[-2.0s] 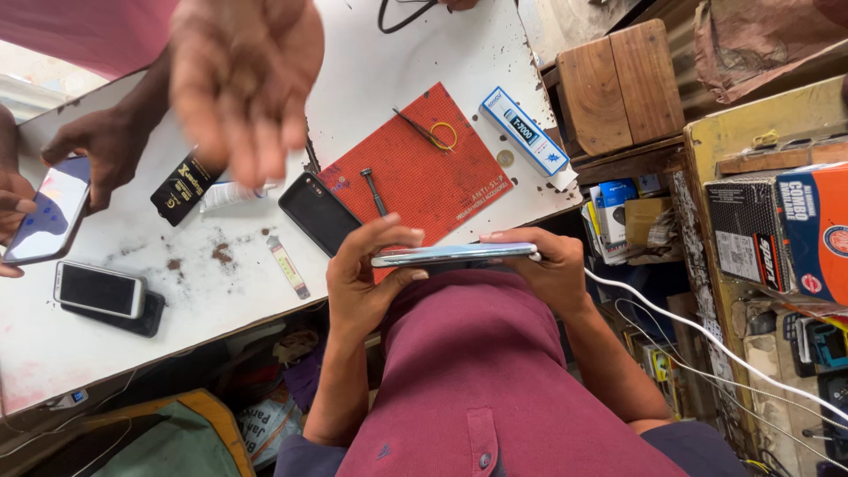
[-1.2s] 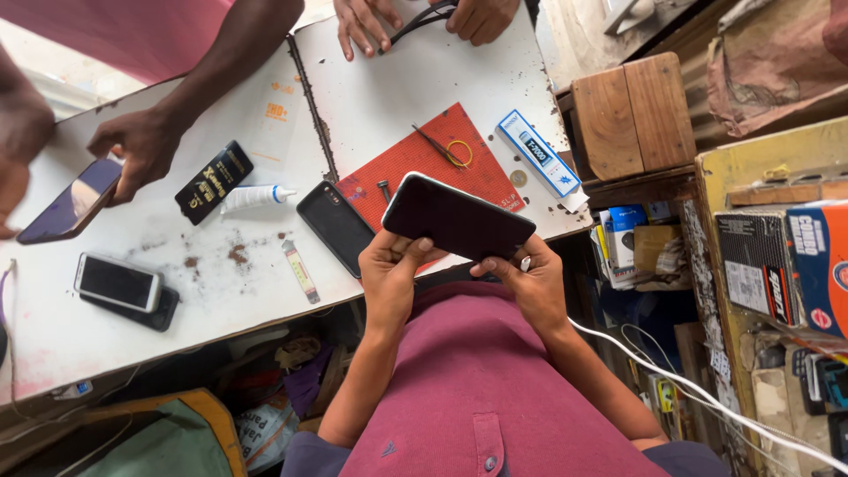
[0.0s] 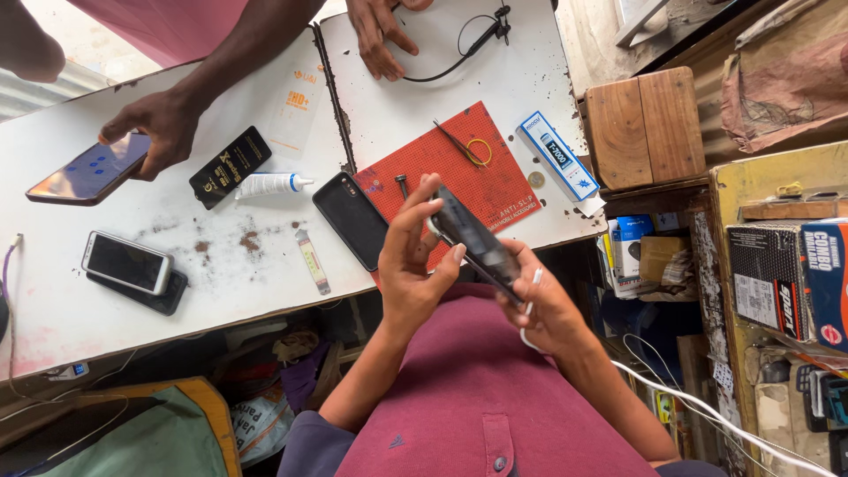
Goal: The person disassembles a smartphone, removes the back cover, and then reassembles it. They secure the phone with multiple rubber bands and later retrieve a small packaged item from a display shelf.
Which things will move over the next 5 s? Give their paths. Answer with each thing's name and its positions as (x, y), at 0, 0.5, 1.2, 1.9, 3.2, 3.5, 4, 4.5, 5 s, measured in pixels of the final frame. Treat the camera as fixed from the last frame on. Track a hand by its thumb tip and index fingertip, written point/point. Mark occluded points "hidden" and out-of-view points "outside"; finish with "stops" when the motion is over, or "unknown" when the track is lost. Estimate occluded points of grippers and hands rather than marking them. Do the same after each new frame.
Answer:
smartphone with black screen: (474, 245) (476, 317) (477, 328) (476, 334) (471, 337) (473, 334) (466, 334) (462, 323) (467, 315)
white charging cable: (722, 419) (721, 417) (695, 408) (695, 380) (700, 373) (708, 396) (697, 392) stops
SIM card tray: hidden hidden hidden hidden hidden hidden hidden (447, 282) (433, 209)
left hand: (461, 246)/(439, 197) (465, 297)/(475, 247) (479, 313)/(493, 259) (478, 315)/(488, 272) (480, 291)/(473, 271) (479, 290)/(467, 282) (463, 296)/(447, 290) (439, 286)/(424, 286) (425, 205)/(413, 209)
right hand: (519, 282)/(498, 245) (487, 336)/(476, 302) (501, 288)/(503, 270) (496, 281)/(505, 276) (486, 270)/(490, 260) (488, 272)/(495, 266) (466, 280)/(474, 272) (465, 265)/(474, 259) (472, 253)/(480, 249)

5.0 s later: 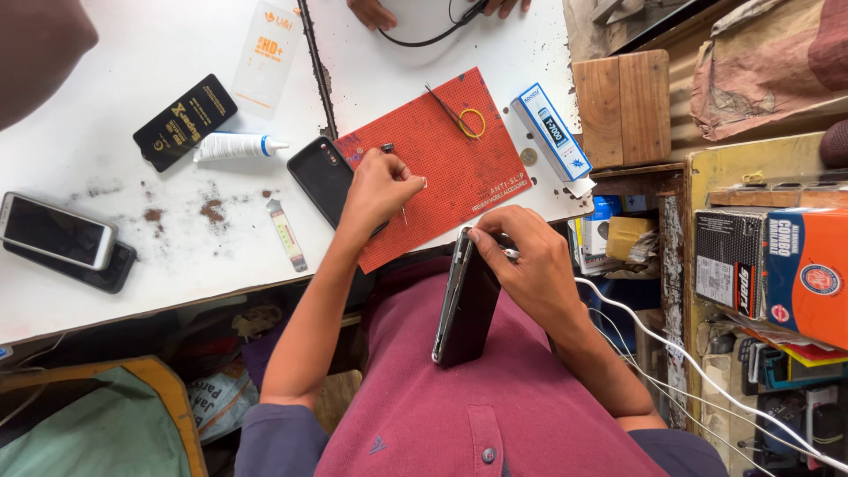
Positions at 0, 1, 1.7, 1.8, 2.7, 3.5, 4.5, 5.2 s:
smartphone with black screen: (466, 299) (469, 269) (485, 255) (477, 250) (465, 259) (449, 272) (457, 341) (444, 334)
white charging cable: (702, 374) (704, 346) (705, 365) (707, 364) (707, 362) (707, 328) (659, 351) (690, 360)
left hand: (414, 179)/(400, 183) (465, 251)/(473, 219) (450, 273)/(466, 241) (437, 263)/(453, 234) (441, 260)/(457, 248) (427, 286)/(427, 258) (451, 350)/(454, 330) (417, 340)/(422, 313)
right hand: (473, 235)/(482, 230) (492, 217)/(498, 199) (502, 261)/(502, 228) (502, 260)/(501, 231) (481, 261)/(485, 242) (496, 282)/(497, 258) (474, 345)/(471, 327) (542, 304)/(551, 288)

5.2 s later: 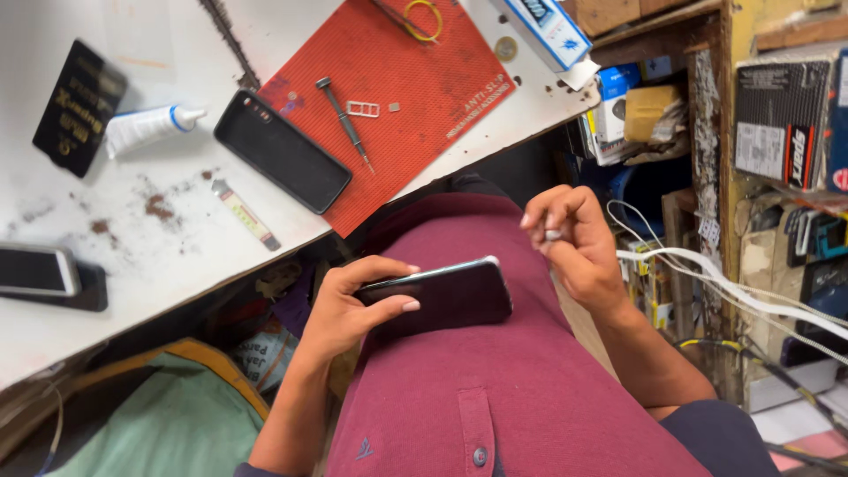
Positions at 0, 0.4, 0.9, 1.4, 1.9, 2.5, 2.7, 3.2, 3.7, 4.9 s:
smartphone with black screen: (437, 294) (421, 286) (459, 273) (470, 257) (460, 252) (474, 275) (466, 276) (460, 277) (466, 274) (402, 171)
light blue phone back cover: hidden hidden (458, 261) (463, 241) (461, 247) (460, 255) (454, 256) (452, 254) (460, 261) (403, 171)
white charging cable: (729, 288) (727, 292) (727, 278) (727, 280) (719, 283) (725, 279) (717, 283) (711, 280) (711, 285) (723, 308)
left hand: (409, 306)/(409, 276) (385, 291)/(380, 265) (427, 286)/(425, 254) (467, 272)/(466, 251) (440, 259)/(437, 241) (462, 280)/(468, 266) (456, 283)/(467, 269) (459, 284)/(461, 269) (462, 286)/(454, 263) (383, 209)/(389, 134)
right hand: (543, 242)/(550, 224) (525, 286)/(521, 268) (493, 288)/(498, 262) (488, 264)/(503, 243) (481, 261)/(489, 234) (484, 284)/(482, 265) (481, 289)/(482, 271) (478, 277)/(476, 267) (481, 283)/(477, 258) (470, 234)/(454, 219)

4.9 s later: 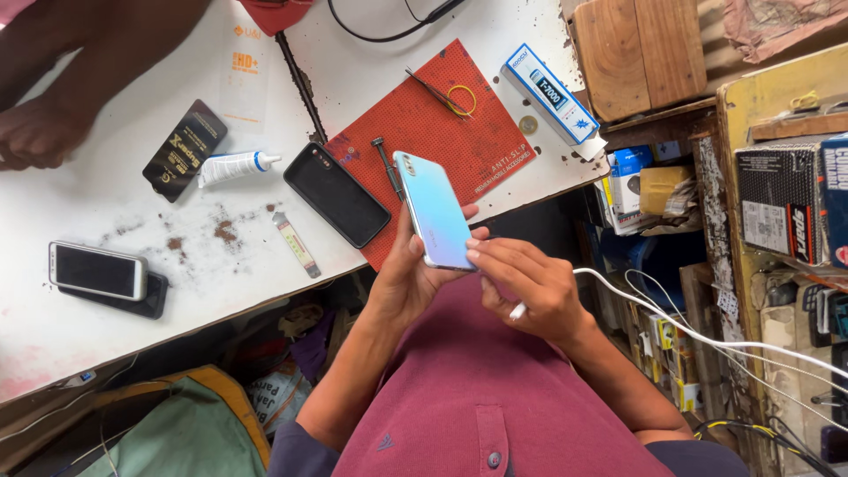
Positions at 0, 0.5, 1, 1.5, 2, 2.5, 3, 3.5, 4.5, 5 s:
smartphone with black screen: (435, 212) (429, 208) (424, 198) (428, 197) (435, 198) (436, 201) (441, 204) (453, 212) (471, 233) (478, 243)
light blue phone back cover: (436, 212) (432, 205) (428, 195) (432, 194) (439, 196) (440, 199) (445, 201) hidden hidden hidden
white charging cable: (709, 342) (710, 344) (714, 342) (711, 339) (719, 344) (711, 346) (710, 344) (716, 322) (708, 315) (728, 310)
left hand: (417, 238)/(426, 184) (443, 241)/(407, 178) (465, 240)/(387, 172) (470, 243)/(393, 174) (474, 246)/(394, 173) (477, 247)/(396, 177) (477, 256)/(401, 176) (483, 269)/(430, 177) (491, 288)/(456, 199) (493, 301)/(471, 207)
right hand: (488, 270)/(476, 253) (489, 258)/(471, 230) (485, 253)/(470, 225) (486, 253)/(475, 234) (491, 262)/(476, 236) (486, 261)/(476, 235) (489, 258)/(482, 234) (487, 232)/(480, 187) (491, 197)/(483, 176) (506, 202)/(486, 182)

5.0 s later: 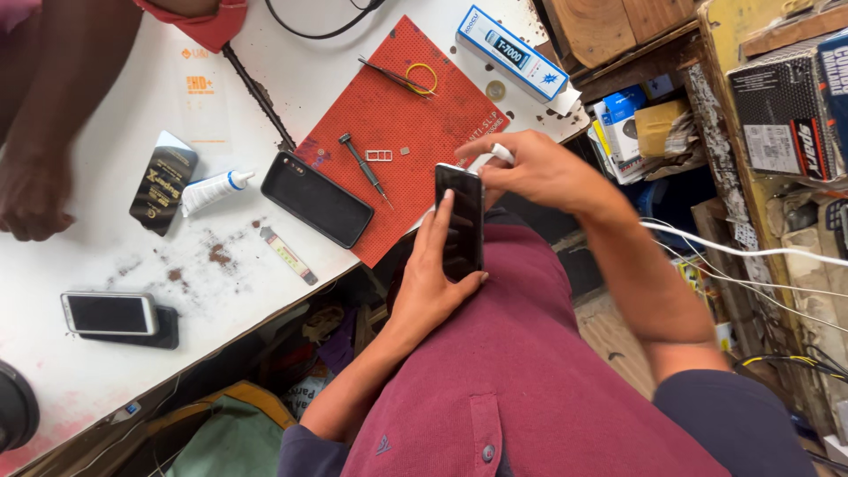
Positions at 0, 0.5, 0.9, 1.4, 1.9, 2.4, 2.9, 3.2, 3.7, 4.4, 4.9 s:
smartphone with black screen: (461, 223) (481, 222) (457, 205) (421, 204) (411, 208) (410, 210) (398, 206) (397, 212) (386, 200) (436, 227) (452, 222)
light blue phone back cover: hidden hidden (463, 202) (472, 174) (478, 174) (490, 173) (505, 173) (508, 173) (504, 165) (481, 142) (513, 138)
white charging cable: (729, 249) (814, 255) (726, 256) (715, 248) (714, 252) (716, 261) (710, 267) (711, 280) (713, 278) (715, 268) (706, 274)
left hand: (487, 279)/(447, 188) (490, 283)/(471, 191) (484, 255)/(427, 170) (430, 268)/(414, 178) (413, 276)/(405, 188) (420, 286)/(406, 180) (430, 292)/(392, 172) (429, 302)/(400, 174) (399, 238)/(397, 175) (424, 259)/(437, 223) (438, 262)/(450, 225)
right hand: (482, 175)/(460, 158) (498, 175)/(471, 173) (455, 189)/(440, 160) (495, 191)/(475, 165) (517, 187)/(483, 169) (539, 185)/(503, 174) (556, 200)/(500, 183) (570, 203)/(492, 183) (543, 179)/(517, 164) (503, 238)/(483, 217) (493, 241)/(519, 162)

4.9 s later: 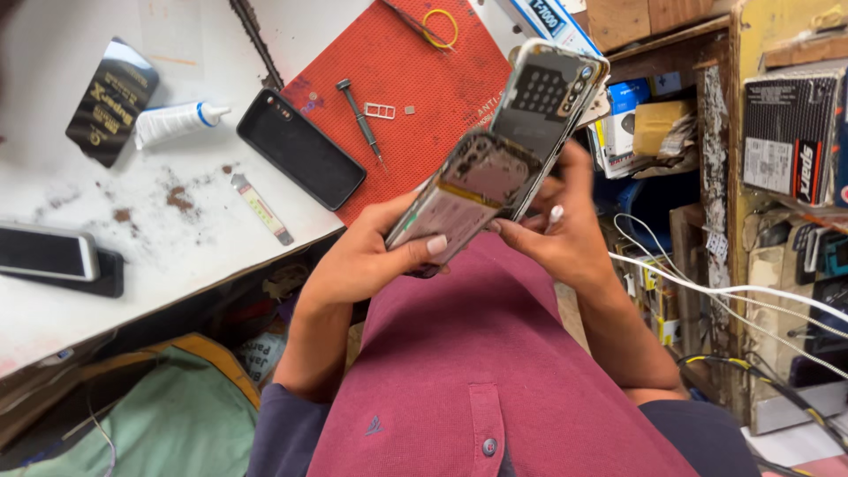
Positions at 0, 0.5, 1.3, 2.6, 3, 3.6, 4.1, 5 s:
smartphone with black screen: (461, 201) (455, 190) (463, 186) (430, 172) (385, 142) (439, 152) (468, 157) (482, 148)
light blue phone back cover: (543, 117) (528, 106) (522, 92) (598, 136) (537, 158) (544, 167) (534, 156) (511, 121)
white charging cable: (722, 291) (725, 285) (726, 281) (740, 307) (723, 320) (733, 323) (742, 327) (732, 310)
left hand: (441, 244)/(456, 203) (436, 233)/(453, 194) (447, 230)/(462, 194) (415, 203)/(439, 167) (379, 196)/(371, 112) (462, 229)/(422, 120) (481, 237)/(453, 126) (483, 214)/(464, 133)
right hand: (500, 227)/(542, 144) (501, 222)/(519, 177) (501, 217)/(514, 167) (643, 198)/(544, 140) (538, 219)/(511, 140) (501, 238)/(524, 119) (488, 232)/(502, 120) (490, 217)/(495, 150)

